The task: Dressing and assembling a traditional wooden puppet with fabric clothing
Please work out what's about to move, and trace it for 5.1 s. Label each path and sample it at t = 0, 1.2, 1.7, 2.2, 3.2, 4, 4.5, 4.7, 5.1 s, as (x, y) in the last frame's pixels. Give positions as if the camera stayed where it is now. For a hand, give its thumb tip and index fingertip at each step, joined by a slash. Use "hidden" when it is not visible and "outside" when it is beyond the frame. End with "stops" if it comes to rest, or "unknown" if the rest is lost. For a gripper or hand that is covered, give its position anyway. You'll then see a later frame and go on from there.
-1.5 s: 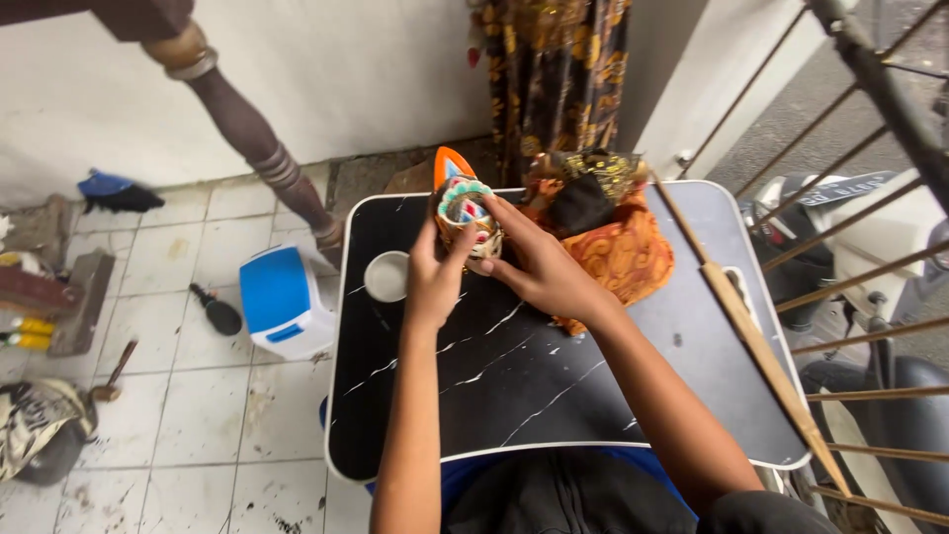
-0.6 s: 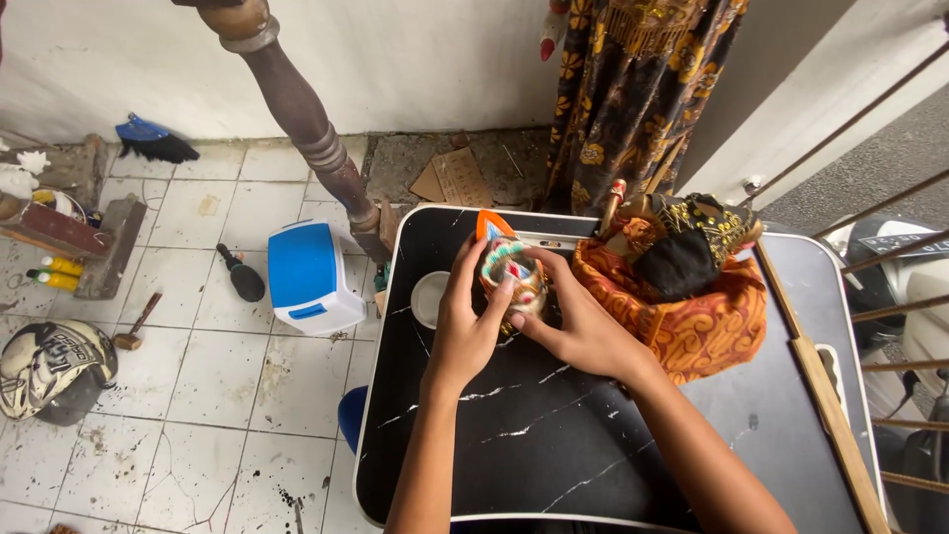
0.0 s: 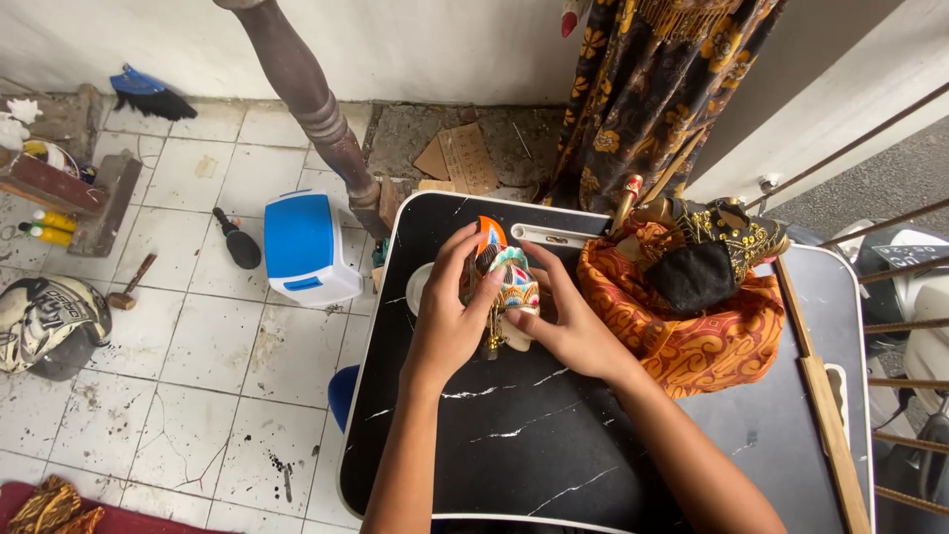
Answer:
painted wooden puppet head: (504, 288) (564, 297) stops
puppet body with orange batik skirt: (694, 294) (694, 294) (694, 294) (694, 294) (703, 287) (705, 256) (698, 255) (701, 260) (698, 264)
long tapered wooden rod: (819, 389) (819, 389) (819, 389) (816, 333) (817, 370) (798, 247) (823, 249) (815, 250) (804, 252)
left hand: (502, 269)/(485, 232) outside (889, 322)/(905, 316) (840, 333)/(844, 314) (712, 259)/(747, 205) (754, 273)/(722, 158) (725, 209)/(675, 171) (737, 214)/(695, 188) (721, 204)/(687, 173)
right hand: (502, 316)/(517, 239) outside (894, 368)/(905, 340) (816, 370)/(831, 348) (786, 314)/(782, 309) (756, 270)/(781, 269) (768, 283)/(802, 263) (760, 285)/(799, 264) (769, 297)/(796, 271)

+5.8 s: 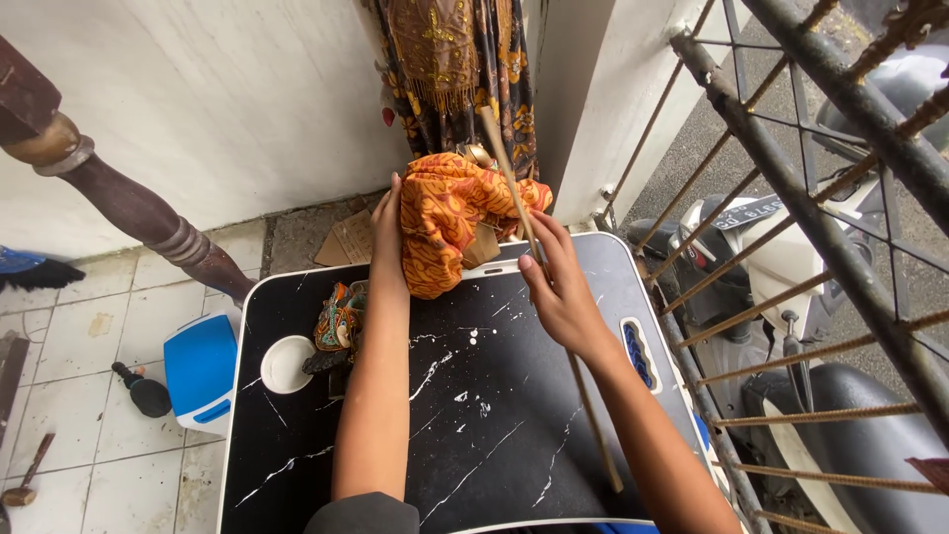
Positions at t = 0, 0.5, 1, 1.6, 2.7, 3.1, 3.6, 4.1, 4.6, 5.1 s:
puppet body with orange batik skirt: (452, 212) (435, 171) (428, 166) (425, 156) (396, 134) (406, 140) (416, 141) (426, 141) (444, 170) (452, 179)
long tapered wooden rod: (552, 289) (511, 322) (466, 310) (460, 306) (457, 315) (458, 317) (459, 319) (462, 321) (469, 325) (476, 331)
left hand: (402, 173)/(409, 184) (388, 137)/(397, 153) (358, 118)/(377, 135) (354, 96)/(381, 125) (344, 91)/(354, 95) (346, 81)/(360, 99) (359, 79)/(366, 105) (362, 79)/(365, 104) (391, 113)/(394, 128) (410, 122)/(412, 133)
right hand: (521, 255)/(522, 215) (496, 275)/(486, 240) (458, 310)/(457, 276) (454, 314)/(450, 296) (418, 221)/(419, 225) (425, 227)/(427, 230) (423, 235)/(429, 235) (427, 238)/(433, 237) (446, 256)/(453, 255) (460, 268)/(461, 268)

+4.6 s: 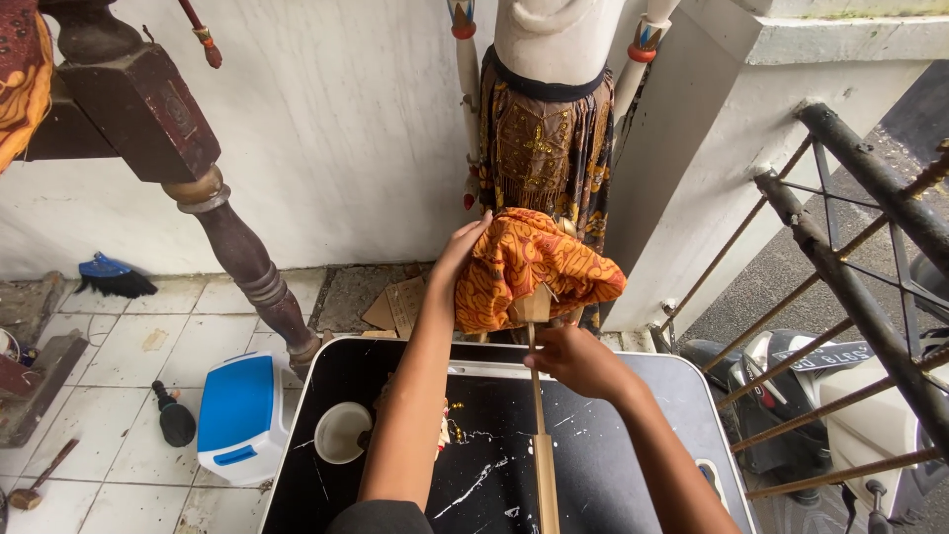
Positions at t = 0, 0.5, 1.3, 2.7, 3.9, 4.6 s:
painted wooden puppet head: (443, 427) (443, 427) (443, 427) (443, 427) (398, 448) (413, 366)
puppet body with orange batik skirt: (526, 268) (537, 281) (542, 348) (534, 422) (527, 429) (526, 426)
long tapered wooden rod: (541, 436) (546, 444) (550, 515) outside outside outside
left hand: (493, 213)/(488, 224) (512, 225)/(509, 233) (519, 289)/(517, 291) (513, 329)/(495, 309) (448, 367)/(427, 352) (423, 295)/(410, 286)
right hand: (529, 359)/(534, 358) (540, 373)/(538, 373) (612, 283)/(618, 268) (549, 366)/(557, 397) (515, 350)/(541, 318) (518, 346)/(542, 315)

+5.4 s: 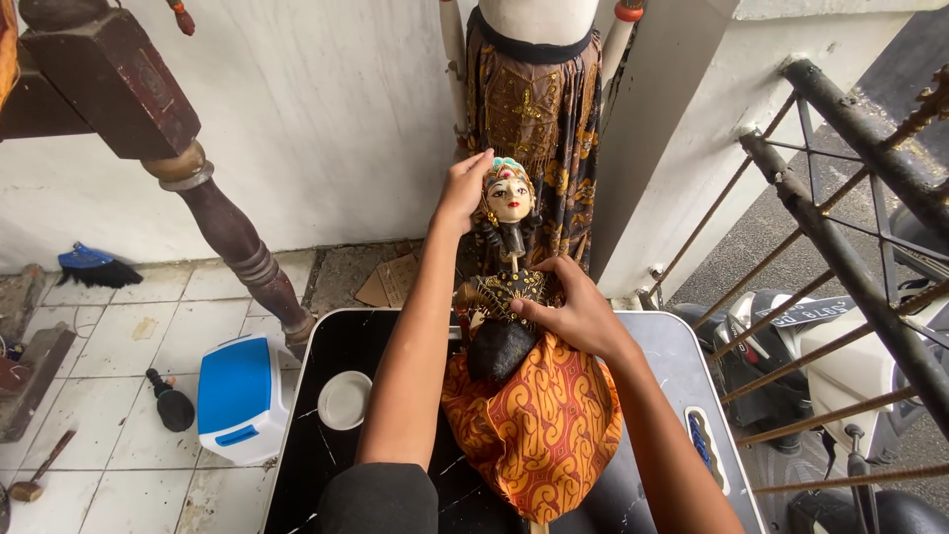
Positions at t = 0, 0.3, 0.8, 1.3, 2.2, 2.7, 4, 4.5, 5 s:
painted wooden puppet head: (507, 193) (503, 194) (519, 211) (512, 229) (516, 231) (516, 238) (537, 234) (538, 238) (539, 246)
puppet body with orange batik skirt: (525, 377) (524, 377) (526, 376) (523, 381) (525, 382) (524, 387) (539, 386) (540, 396) (543, 403)
long tapered wooden rod: (538, 527) (539, 527) (540, 530) outside outside outside outside outside outside
left hand: (497, 148)/(491, 152) (496, 150)/(493, 153) (517, 161)/(507, 158) (514, 181)/(513, 172) (513, 186)/(513, 174) (513, 188)/(515, 174) (551, 312)/(539, 284) (527, 308)/(524, 283) (532, 317)/(531, 289)
right hand: (512, 304)/(533, 270) (510, 302)/(532, 270) (510, 304)/(532, 273) (514, 310)/(535, 276) (526, 192)/(508, 181) (527, 203)/(508, 194) (531, 204)/(535, 188) (528, 207)/(528, 193) (530, 215)/(535, 200)

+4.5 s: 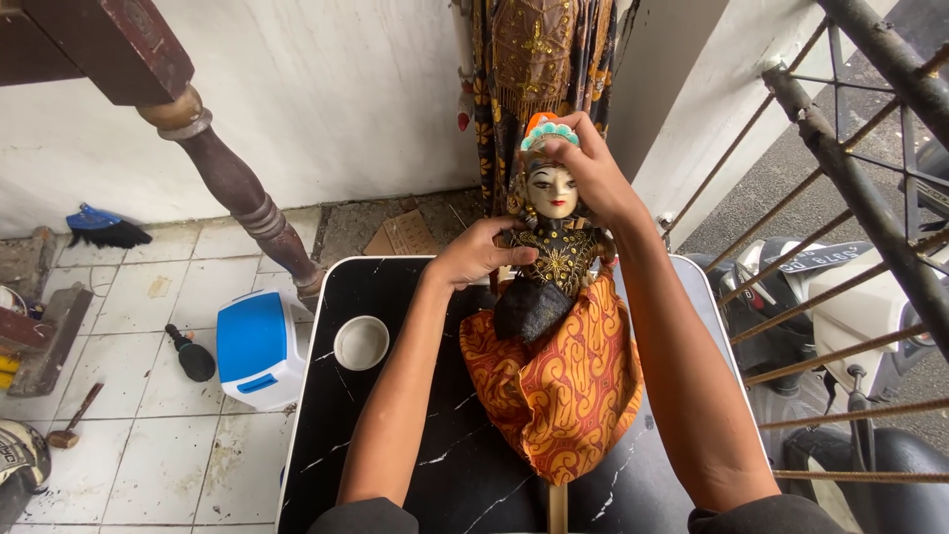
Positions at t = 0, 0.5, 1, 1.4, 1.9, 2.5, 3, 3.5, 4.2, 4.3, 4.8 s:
painted wooden puppet head: (552, 177) (552, 184) (562, 167) (555, 149) (553, 139) (569, 56) outside outside outside outside (550, 17)
puppet body with orange batik skirt: (552, 338) (555, 345) (554, 332) (550, 321) (547, 320) (540, 276) (550, 207) (540, 235) (535, 244) (537, 250) (554, 254)
long tapered wooden rod: (558, 507) (560, 516) (563, 508) (565, 499) (568, 507) (547, 487) (533, 413) (563, 451) (551, 460) (550, 466) (587, 472)
left hand: (538, 252)/(535, 228) (543, 261)/(542, 234) (548, 244)/(544, 219) (552, 231)/(545, 207) (549, 204)/(537, 204) (547, 127)/(532, 129) (526, 132)/(471, 109) (596, 137)/(570, 139) (566, 138)/(539, 139) (569, 143)/(543, 141) (541, 249)/(528, 185)
right hand: (541, 145)/(540, 131) (542, 154)/(548, 138) (555, 141)/(549, 114) (580, 215)/(615, 140) (568, 269)/(591, 260) (566, 265)/(581, 216) (550, 193)/(575, 124) (546, 224)/(569, 134) (552, 226)/(580, 157) (544, 215)/(575, 148) (555, 215)/(581, 139)

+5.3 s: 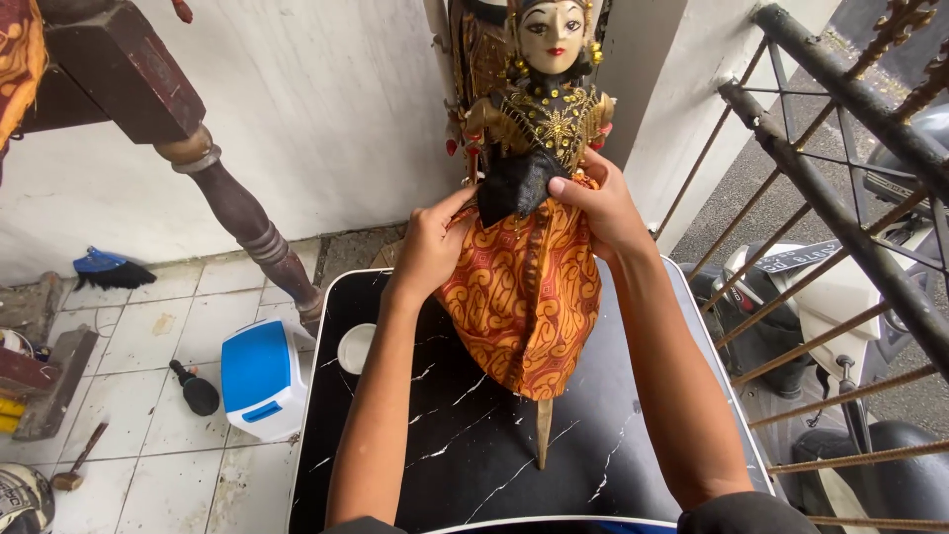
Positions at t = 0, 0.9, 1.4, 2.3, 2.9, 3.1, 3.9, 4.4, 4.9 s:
painted wooden puppet head: (552, 30) (584, 36) (588, 38) (576, 56) (634, 55) (641, 56) (550, 59) (492, 68) (456, 71)
puppet body with orange batik skirt: (528, 234) (540, 239) (542, 244) (555, 264) (563, 241) (566, 234) (542, 236) (532, 238) (518, 235)
long tapered wooden rod: (544, 429) (512, 433) (516, 439) (591, 469) (566, 435) (566, 426) (574, 441) (573, 437) (556, 423)
left hand: (473, 218)/(488, 191) (520, 241)/(503, 261) (514, 231)/(488, 243) (547, 240)/(523, 195) (452, 252)/(498, 256) (463, 270)/(497, 273) (522, 189)/(539, 162) (505, 154)/(512, 134) (516, 170)/(519, 147)
right hand: (550, 185)/(552, 146) (563, 165)/(589, 166) (565, 173)/(581, 156) (579, 194)/(571, 154) (608, 170)/(598, 141) (613, 163)/(603, 134) (565, 172)/(564, 121) (574, 182)/(560, 146) (563, 238)/(549, 265)

